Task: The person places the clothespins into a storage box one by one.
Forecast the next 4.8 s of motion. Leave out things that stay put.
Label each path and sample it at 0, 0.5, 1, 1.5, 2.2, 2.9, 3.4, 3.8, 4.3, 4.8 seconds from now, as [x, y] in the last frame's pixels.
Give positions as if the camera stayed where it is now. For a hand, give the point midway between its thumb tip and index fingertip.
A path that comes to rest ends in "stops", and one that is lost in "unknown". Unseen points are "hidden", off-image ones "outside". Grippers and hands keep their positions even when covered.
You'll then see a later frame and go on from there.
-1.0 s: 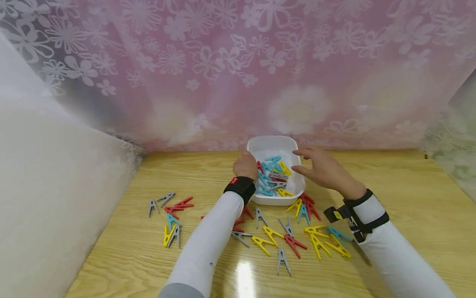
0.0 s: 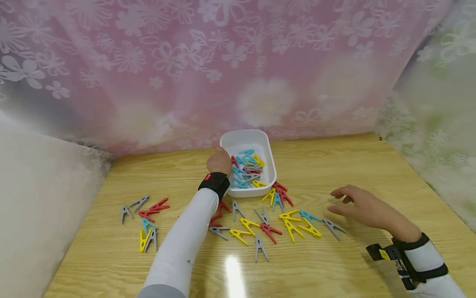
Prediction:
gray clothespin: [332, 228] [334, 227] [335, 226] [355, 189] [302, 160] [257, 150] hidden hidden hidden hidden
right hand: [333, 200] [341, 235] [340, 231] [359, 195] [308, 168] [263, 155] [270, 159] [293, 173] [319, 214] [315, 224]

